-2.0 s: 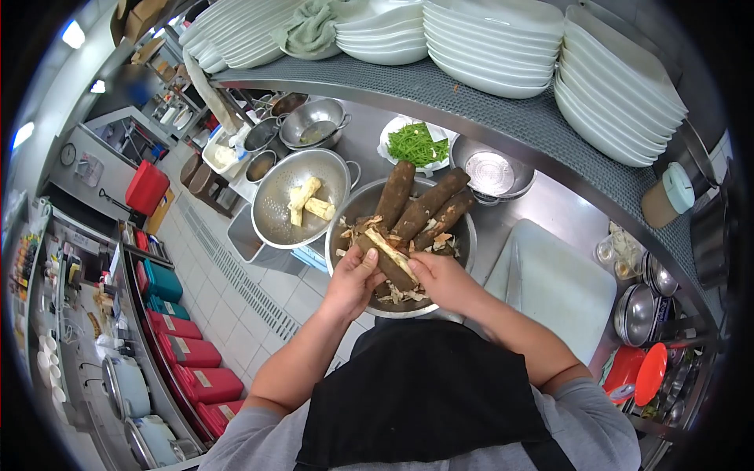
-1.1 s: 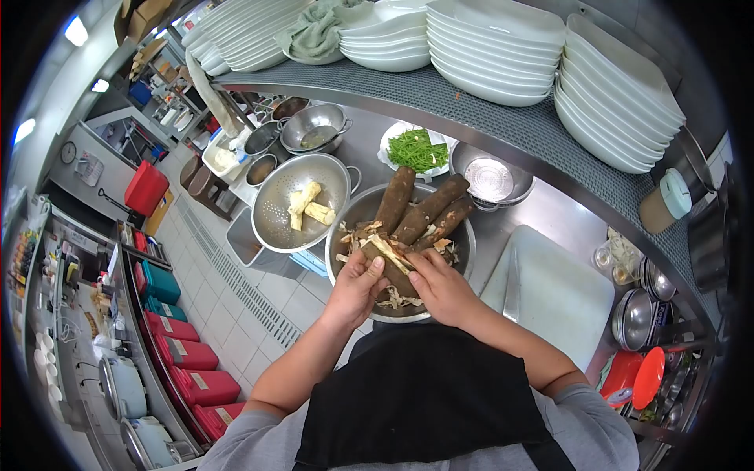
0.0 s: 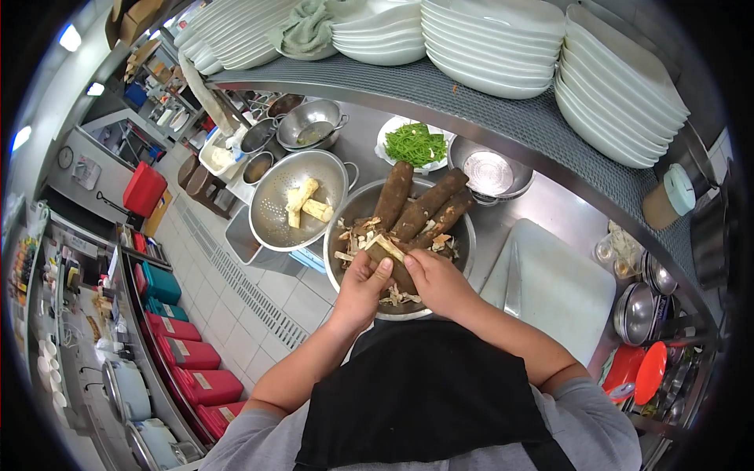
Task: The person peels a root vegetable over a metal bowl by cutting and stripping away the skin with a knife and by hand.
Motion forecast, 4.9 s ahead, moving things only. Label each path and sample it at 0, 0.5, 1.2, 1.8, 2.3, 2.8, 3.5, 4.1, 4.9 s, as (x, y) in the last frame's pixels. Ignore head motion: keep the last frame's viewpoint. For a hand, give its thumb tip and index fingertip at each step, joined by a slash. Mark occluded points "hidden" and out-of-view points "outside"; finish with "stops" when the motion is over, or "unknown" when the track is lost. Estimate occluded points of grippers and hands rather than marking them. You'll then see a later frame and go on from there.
left hand: (387, 257)/(391, 247) (391, 257)/(389, 251) (374, 256)/(375, 249) (384, 263)/(387, 257) (366, 249)/(369, 243) (374, 251)/(377, 241) (373, 254)/(379, 247) (381, 256)/(385, 249) (379, 258)/(386, 254)
right hand: (407, 258)/(406, 259) (406, 266)/(409, 264) (414, 275)/(404, 264) (417, 268)/(410, 274) (415, 278)/(405, 259) (414, 275)/(400, 258) (415, 283)/(403, 264) (418, 286)/(406, 269) (413, 277)/(405, 255)

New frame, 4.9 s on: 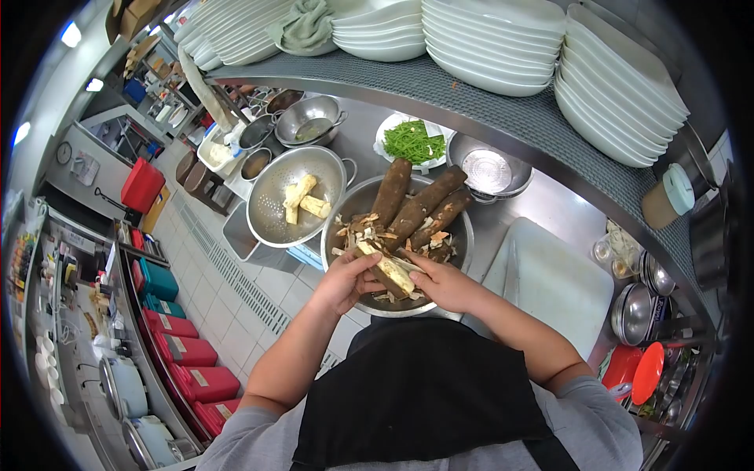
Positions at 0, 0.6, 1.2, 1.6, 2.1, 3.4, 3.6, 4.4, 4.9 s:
small black-handled knife: (406, 265) (407, 262) (401, 252) (396, 250) hidden hidden hidden (397, 251) (400, 250)
left hand: (377, 254)/(383, 251) (385, 259)/(390, 254) (383, 252)/(387, 250) (390, 258)/(393, 252) (392, 256)/(390, 254) (399, 267)/(391, 248) (394, 264)/(390, 245) (390, 261)/(389, 246) (387, 266)/(385, 247)
right hand: (411, 274)/(403, 251) (413, 262)/(409, 276) (410, 260)/(403, 235) (407, 265)/(397, 237) (398, 257)/(391, 240) (401, 258)/(395, 246) (404, 251)/(396, 248) (407, 267)/(397, 243) (406, 254)/(399, 246)

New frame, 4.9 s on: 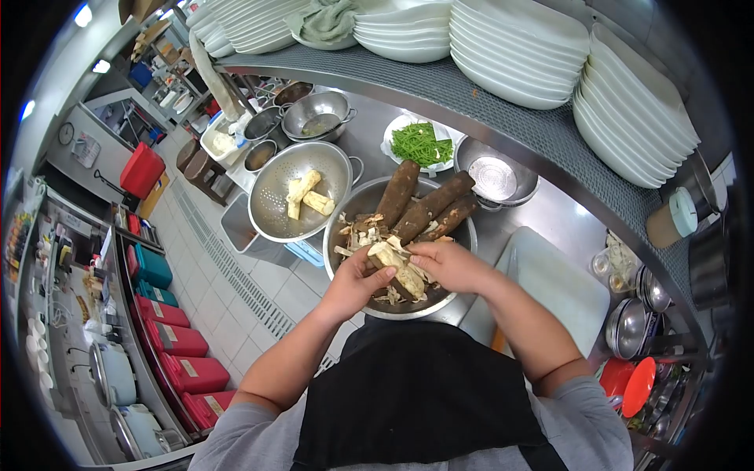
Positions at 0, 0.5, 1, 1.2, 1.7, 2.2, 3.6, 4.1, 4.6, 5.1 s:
partly peeled cassava root piece: (397, 270) (395, 277) (393, 268) (380, 267) (369, 248) (372, 250) (378, 254) stops
small black-handled knife: (405, 253) (409, 266) (417, 241) (422, 244) (412, 277) (412, 280) (404, 264) (412, 252) (416, 271) (412, 267)
left hand: (392, 268)/(391, 249) (388, 281)/(391, 251) (381, 264)/(384, 238) (366, 261)/(374, 233) (349, 243)/(358, 216) (355, 247)/(357, 215) (386, 257)/(381, 239) stops
right hand: (411, 257)/(404, 249) (417, 267)/(410, 265) (422, 251)/(417, 249) (428, 252)/(420, 246) (417, 287)/(413, 245) (412, 289)/(409, 250) (410, 272)/(402, 242) (421, 261)/(408, 260) (417, 278)/(408, 247) (415, 271)/(406, 247)

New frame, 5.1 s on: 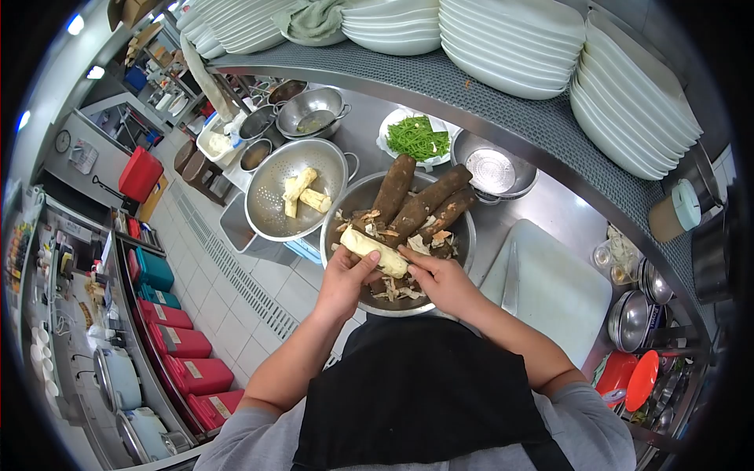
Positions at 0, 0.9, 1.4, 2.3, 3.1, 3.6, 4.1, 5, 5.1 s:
partly peeled cassava root piece: (375, 253) (374, 257) (371, 256) (392, 253) (378, 247) stops
small black-handled knife: (409, 264) (424, 264) (422, 270) (434, 272) (424, 272) (427, 282) (418, 270) stops
left hand: (377, 251)/(374, 237) (379, 260)/(375, 237) (381, 256)/(368, 235) (383, 262)/(380, 234) (362, 238)/(371, 227) (359, 235)/(371, 223) stops
right hand: (412, 267)/(402, 244) (424, 267)/(424, 257) (422, 279)/(423, 268) (430, 279)/(416, 245) (425, 282)/(415, 249) (419, 275)/(405, 257) (421, 276)/(413, 259) (417, 284)/(411, 249) (415, 284)/(409, 248)

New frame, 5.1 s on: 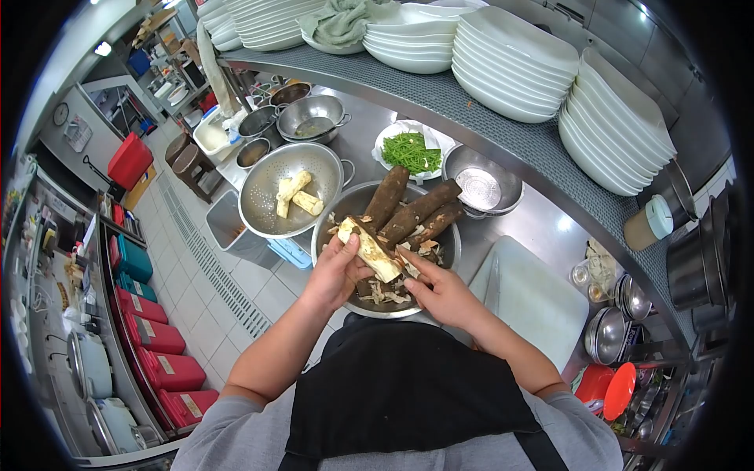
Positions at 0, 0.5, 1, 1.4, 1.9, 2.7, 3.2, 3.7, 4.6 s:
partly peeled cassava root piece: (370, 250) (373, 251) (372, 253) (376, 250) (381, 260) (377, 261) (382, 263) (386, 266) (389, 268)
small black-handled knife: (408, 272) (402, 265) (414, 282) (406, 265) (402, 266) (401, 265) (402, 263) (401, 257) (392, 248)
left hand: (352, 233)/(370, 224) (365, 237)/(368, 224) (360, 237)/(373, 228) (365, 235)/(377, 229) (377, 244)/(375, 237) (363, 242)/(381, 242) (373, 248)/(384, 242) (371, 248)/(386, 247) (378, 255)/(385, 243)
right hand: (406, 284)/(402, 250) (402, 274)/(395, 252) (404, 272)/(390, 266) (406, 271)/(400, 246) (403, 268)/(401, 270) (406, 274)/(398, 248) (404, 272)/(397, 247) (405, 259)/(397, 256) (397, 252)/(398, 256)

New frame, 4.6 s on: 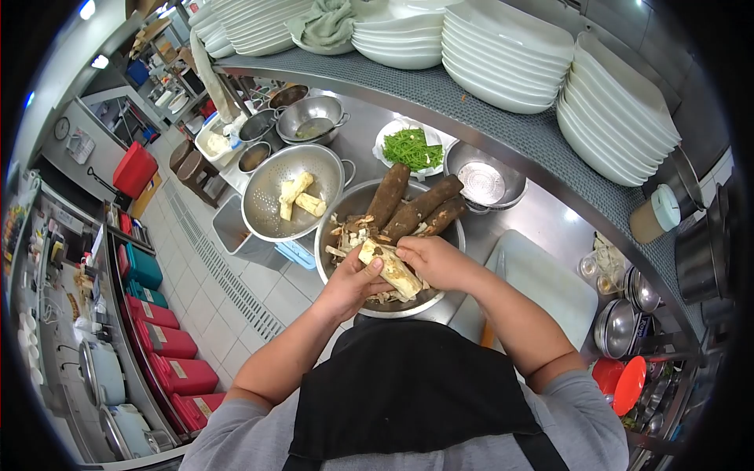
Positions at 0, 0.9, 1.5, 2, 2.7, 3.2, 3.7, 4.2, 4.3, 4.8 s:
partly peeled cassava root piece: (390, 268) (388, 272) (390, 279) (377, 265) (376, 251) stops
small black-handled knife: (392, 247) (388, 249) (393, 250) (406, 251) (418, 268) (417, 270) (421, 280) (415, 274) (414, 274) (406, 266)
left hand: (378, 255)/(385, 242) (385, 261)/(387, 251) (381, 269)/(389, 256) (369, 263)/(370, 239) (364, 239)/(369, 229) (368, 239)/(374, 227) (369, 246)/(375, 237) (371, 243)/(372, 230) (372, 244)/(373, 230) (378, 244)/(369, 232)
right hand: (398, 251)/(400, 256) (393, 251)/(396, 255) (395, 256)/(395, 266) (410, 259)/(413, 246) (426, 278)/(421, 250) (423, 282)/(415, 251) (421, 274)/(407, 268) (416, 284)/(409, 260) (415, 284)/(409, 260) (407, 273)/(404, 262)

